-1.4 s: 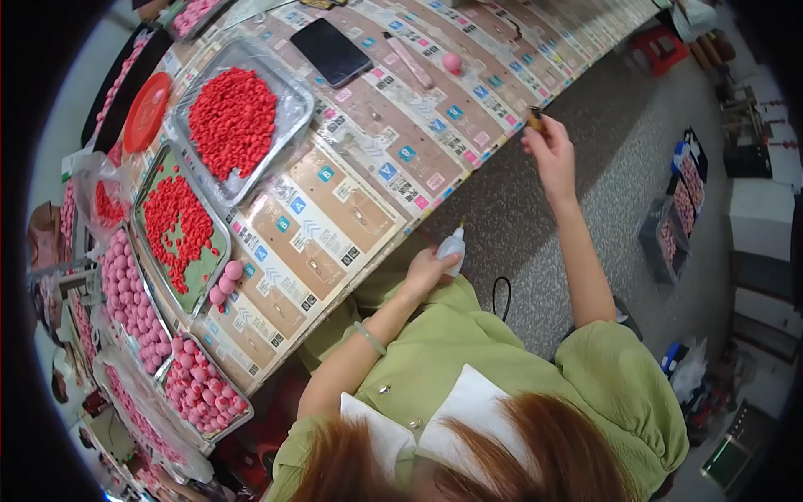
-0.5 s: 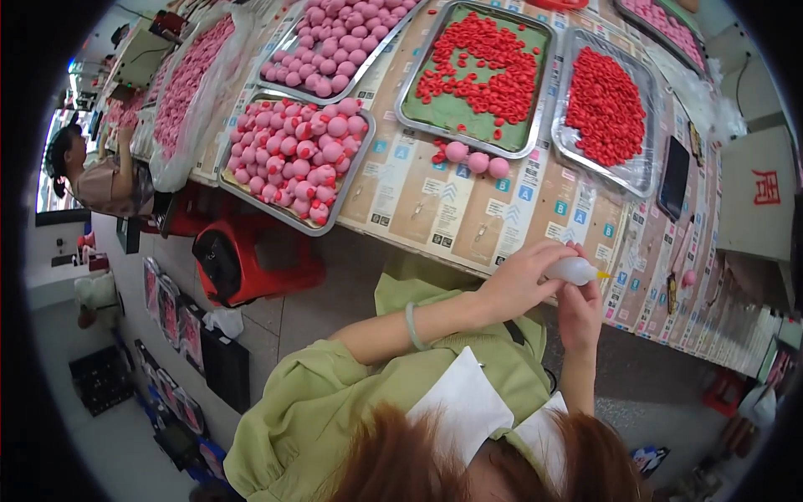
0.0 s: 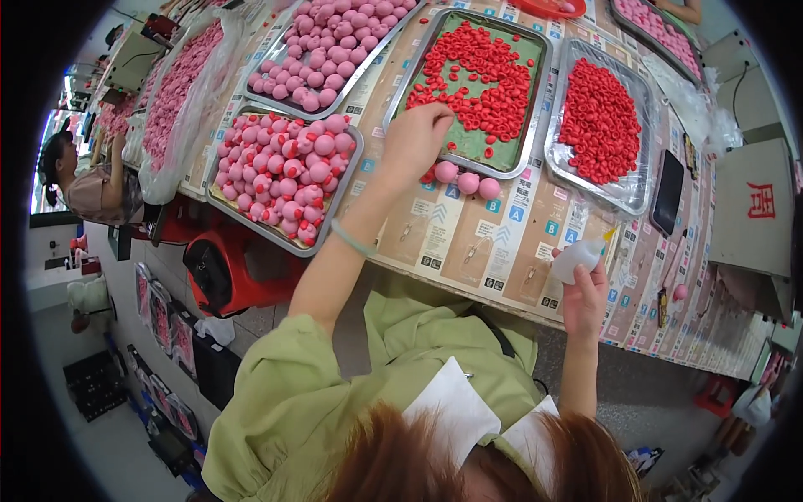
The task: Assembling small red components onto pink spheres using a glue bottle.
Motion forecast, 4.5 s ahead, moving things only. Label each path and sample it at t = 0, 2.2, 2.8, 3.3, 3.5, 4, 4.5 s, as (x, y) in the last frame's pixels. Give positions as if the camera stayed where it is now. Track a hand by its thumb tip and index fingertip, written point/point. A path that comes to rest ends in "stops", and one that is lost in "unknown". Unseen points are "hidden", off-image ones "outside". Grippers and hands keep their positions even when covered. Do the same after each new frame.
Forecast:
white glue bottle with yellow nozzle: (578, 261) (579, 290) (574, 289) (576, 215) stops
pink sphere: (489, 188) (489, 188) (489, 188) (489, 188) (489, 188) (521, 234) (524, 260)
small red cap: hidden hidden (499, 244) (435, 225) (430, 225) (477, 235) (507, 252)
right hand: (580, 268)/(581, 245) (557, 300)/(592, 278) (557, 300)/(588, 279) (569, 226)/(596, 213) (537, 236)/(558, 215) (527, 248)/(528, 215) (516, 276)/(534, 247)

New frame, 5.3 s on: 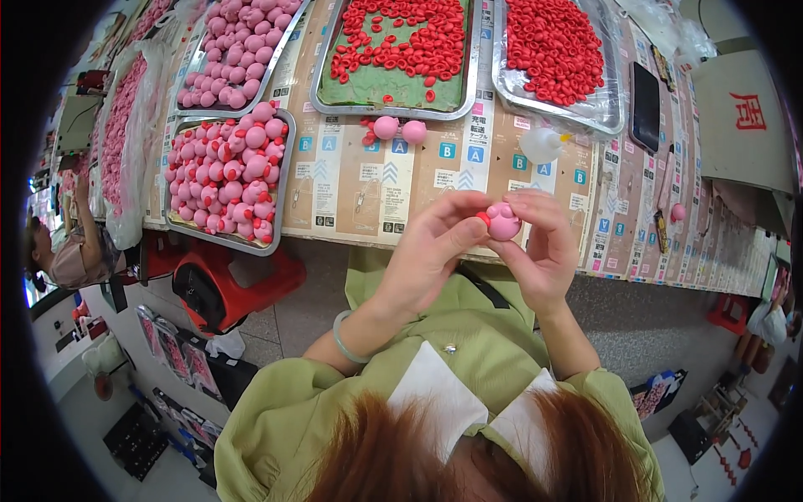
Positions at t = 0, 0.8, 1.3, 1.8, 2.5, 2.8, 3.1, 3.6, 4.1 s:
white glue bottle with yellow nozzle: (542, 144) (542, 144) (542, 144) (542, 144) (542, 144) (549, 142) (577, 158) (557, 206) (546, 216)
pink sphere: (503, 222) (497, 225) (476, 213) (480, 202) (497, 171) stops
small red cap: (483, 218) (481, 221) (490, 231) (492, 212) (497, 159) stops
small red cap: hidden hidden hidden hidden hidden (431, 174) (444, 175) (455, 182) (456, 185)
left hand: (476, 222)/(485, 197) (468, 208)/(509, 221) (492, 237)/(473, 193) (483, 224)/(464, 173) (361, 148)/(360, 142) (416, 176)/(424, 163) (432, 178)/(442, 161) (438, 183)/(453, 168) (438, 185)/(456, 174)
right hand: (491, 241)/(510, 207) (494, 241)/(511, 209) (483, 235)/(493, 200) (478, 215)/(489, 184) (553, 175)/(598, 154) (548, 159)/(555, 144) (586, 168)/(586, 151) (553, 218)/(571, 189) (530, 230)/(561, 200)

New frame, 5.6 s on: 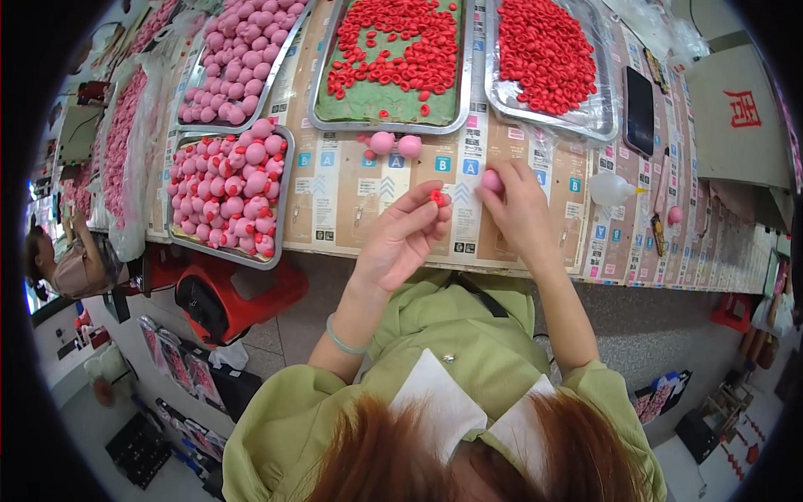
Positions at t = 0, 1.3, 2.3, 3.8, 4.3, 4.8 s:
white glue bottle with yellow nozzle: (611, 190) (611, 190) (611, 190) (611, 190) (613, 189) (537, 223)
pink sphere: (492, 181) (492, 217) (484, 235) hidden hidden hidden
small red cap: (437, 197) (479, 216) (469, 237) hidden hidden hidden
left hand: (426, 207)/(434, 184) (471, 227)/(476, 209) (471, 239)/(501, 225) (297, 141)/(296, 129) (384, 114)/(383, 108) (411, 180)/(426, 167)
right hand: (492, 189)/(499, 163) (493, 236)/(497, 193) (477, 251)/(486, 204) (604, 222)/(635, 214) (606, 191)/(617, 183) (535, 238)/(530, 194)

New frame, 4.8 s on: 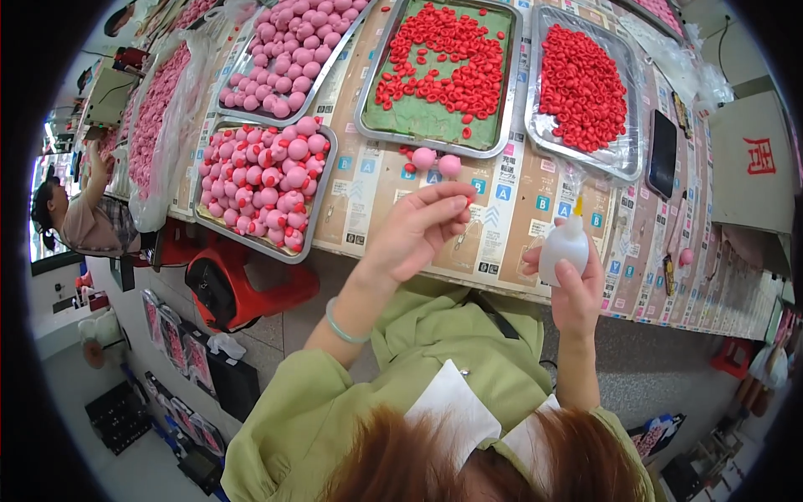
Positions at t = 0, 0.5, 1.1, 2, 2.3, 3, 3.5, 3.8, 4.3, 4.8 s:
white glue bottle with yellow nozzle: (565, 251) (553, 266) (550, 260) (624, 229) stops
pink sphere: (449, 166) (449, 166) (449, 166) (449, 166) (449, 166) (486, 200) (504, 232) (505, 238) (522, 245) (487, 230)
small red cap: (469, 201) (465, 222) (468, 225) (431, 209) (439, 207) (437, 215) (485, 231) (488, 234) (505, 239) hidden
left hand: (453, 198)/(468, 187) (446, 220)/(464, 208) (450, 222)/(467, 215) (418, 215)/(430, 196) (425, 214)/(435, 195) (428, 225)/(437, 204) (482, 242)/(486, 222) (485, 244)/(489, 225) (500, 250)/(503, 221) (469, 226)/(490, 212)
right hand: (559, 265)/(558, 225) (537, 281)/(573, 249) (530, 273)/(567, 247) (614, 239)/(635, 233) (622, 237)/(653, 238) (486, 212)/(492, 187) (501, 250)/(514, 215) (496, 255)/(513, 226) (508, 262)/(528, 234) (687, 192)/(700, 179)

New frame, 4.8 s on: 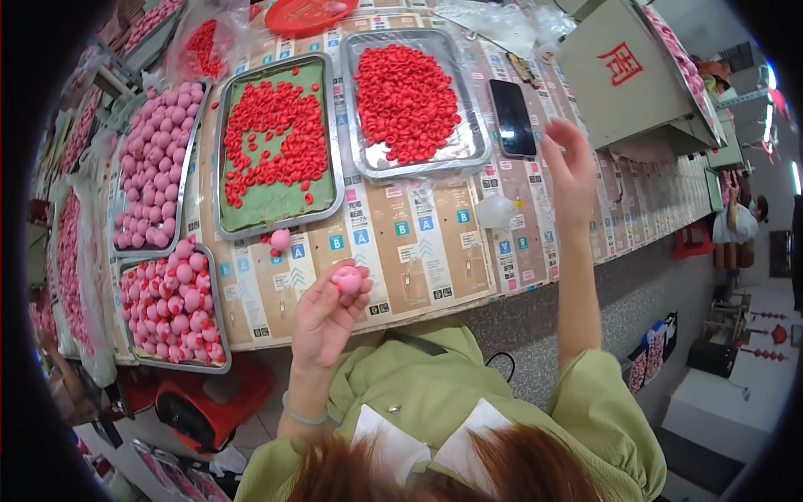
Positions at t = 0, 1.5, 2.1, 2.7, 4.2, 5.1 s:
pink sphere: (348, 281) (323, 265) (323, 266) (362, 273) (410, 220) (410, 220)
left hand: (332, 284)/(351, 261) (310, 271)/(319, 252) (311, 272)/(318, 253) (355, 280)/(357, 262) (263, 206)/(253, 190) (290, 254)/(271, 235)
right hand: (536, 146)/(551, 124) (534, 167)/(530, 148) (548, 198)/(555, 182) (374, 303)/(368, 275) (484, 237)/(523, 217) (482, 211)/(502, 195)

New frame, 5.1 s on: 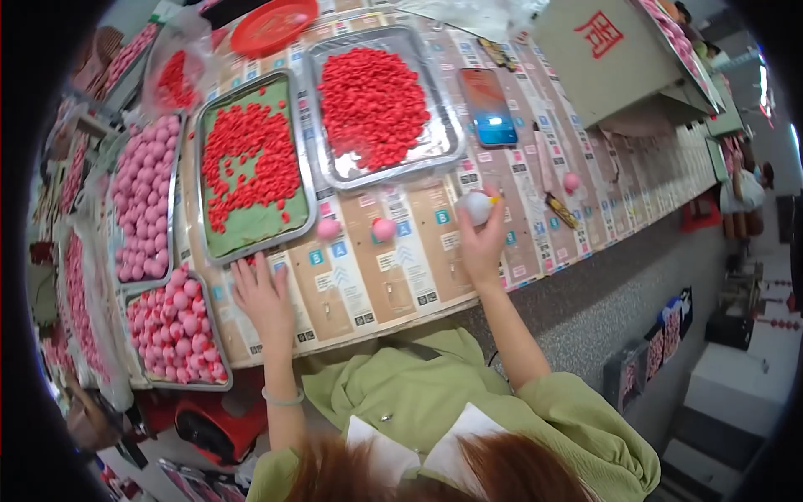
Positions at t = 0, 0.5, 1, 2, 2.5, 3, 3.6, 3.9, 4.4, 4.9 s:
white glue bottle with yellow nozzle: (474, 207) (480, 205) (422, 264) (370, 309) (369, 312) (455, 207) (444, 210) stops
pink sphere: (384, 228) (384, 228) (384, 228) (384, 228) (384, 228) (384, 228) (396, 228) (375, 275) (362, 281) (358, 290)
small red cap: (376, 225) (376, 225) (376, 225) (376, 225) (376, 225) (376, 225) (387, 220) (379, 264) (365, 267) (361, 274)
small red cap: hidden (276, 272) (302, 295) (324, 296) (323, 296) (309, 295) (341, 292) stops
small red cap: (250, 261) (256, 271) (263, 283) stops
left hand: (277, 271)/(257, 254) (273, 276)/(272, 264) (289, 293)/(294, 278) (311, 304)/(323, 285) (311, 304)/(321, 283) (301, 306)/(305, 285) (328, 294)/(336, 281) (333, 290)/(342, 274) (335, 294)/(344, 275) (340, 298)/(342, 279)
right hand: (464, 208)/(484, 188) (464, 210)/(481, 194) (419, 275)/(416, 234) (387, 318)/(402, 277) (386, 320)/(400, 282) (461, 211)/(481, 187) (385, 239)/(388, 209) (382, 281)/(374, 250) (375, 288)/(365, 255) (371, 297)/(358, 261)

